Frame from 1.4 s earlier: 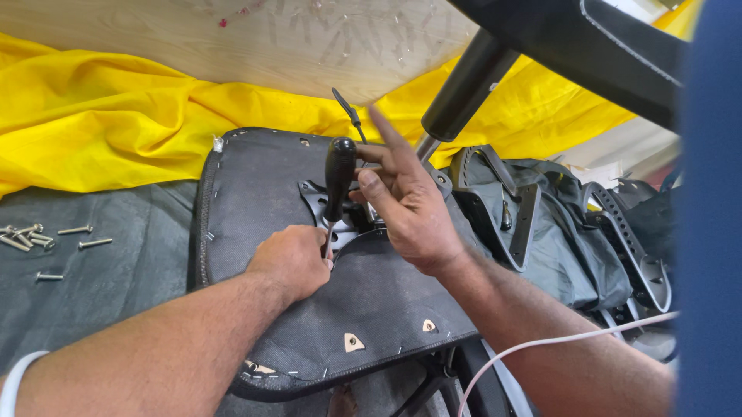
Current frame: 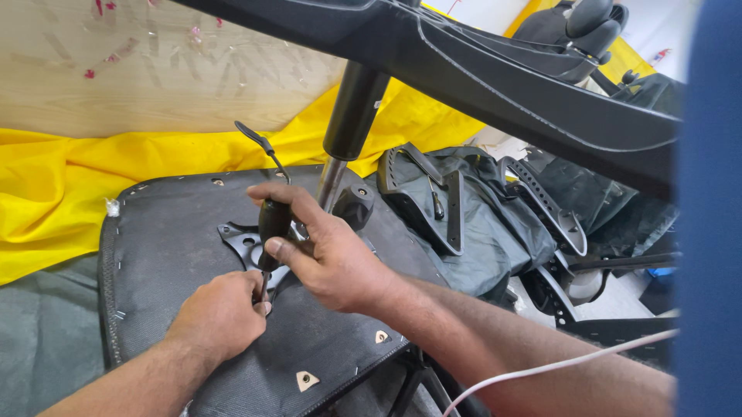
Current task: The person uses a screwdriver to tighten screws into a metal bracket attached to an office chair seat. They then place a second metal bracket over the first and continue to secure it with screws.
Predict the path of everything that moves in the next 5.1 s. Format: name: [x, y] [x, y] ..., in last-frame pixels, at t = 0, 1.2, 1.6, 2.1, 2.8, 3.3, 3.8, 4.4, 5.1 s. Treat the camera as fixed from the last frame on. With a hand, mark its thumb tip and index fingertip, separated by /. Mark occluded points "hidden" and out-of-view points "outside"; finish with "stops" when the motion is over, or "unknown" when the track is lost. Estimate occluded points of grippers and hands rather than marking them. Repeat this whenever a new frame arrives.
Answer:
black-handled screwdriver: [271, 237] [273, 232] [296, 227] [266, 226] [260, 231] [268, 230] [261, 217] [183, 317] [222, 298]
left hand: [268, 308]/[260, 303] [271, 304]/[268, 299] [271, 299]/[272, 291] [275, 297]/[271, 288] [271, 302]/[271, 289] [270, 307]/[272, 288] [263, 305]/[266, 294] [185, 316]/[170, 311] [32, 393]/[16, 390]
right hand: [271, 244]/[255, 192] [269, 243]/[266, 182] [279, 222]/[303, 172] [261, 218]/[256, 168] [263, 226]/[249, 176] [263, 226]/[261, 170] [245, 215]/[254, 173] [207, 320]/[165, 310] [243, 320]/[210, 314]

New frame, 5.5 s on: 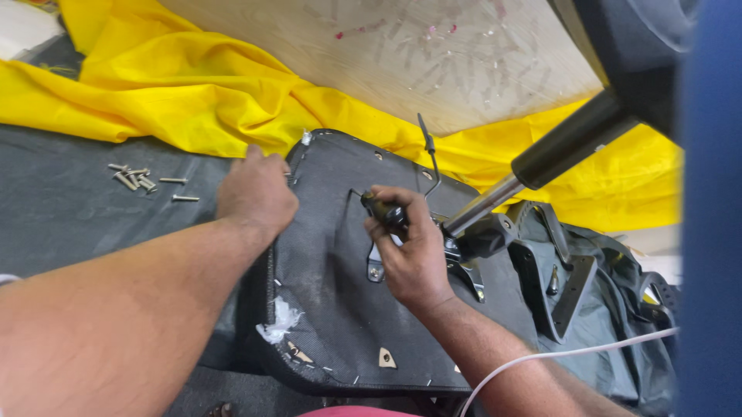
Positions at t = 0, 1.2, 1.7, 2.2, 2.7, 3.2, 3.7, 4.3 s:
black-handled screwdriver: [379, 208] [444, 196] [448, 170] [428, 152] [424, 142] stops
left hand: [279, 185]/[283, 172] [368, 203]/[370, 197] [369, 202]/[368, 192] [373, 200]/[371, 191] [375, 197]/[373, 190] [373, 194]/[373, 190] stops
right hand: [368, 222]/[381, 197] [428, 202]/[449, 175] [449, 163]/[473, 136] [442, 146]/[472, 107] [419, 121]/[455, 101] [435, 120]/[447, 80] [441, 121]/[446, 84] [432, 126]/[433, 96]

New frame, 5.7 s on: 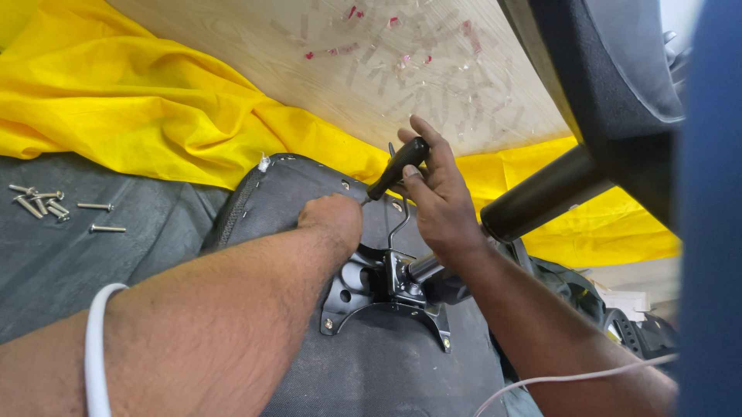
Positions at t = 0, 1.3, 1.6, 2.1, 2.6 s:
right hand: [404, 168]/[420, 115] [401, 157]/[418, 128] [399, 169]/[406, 142] stops

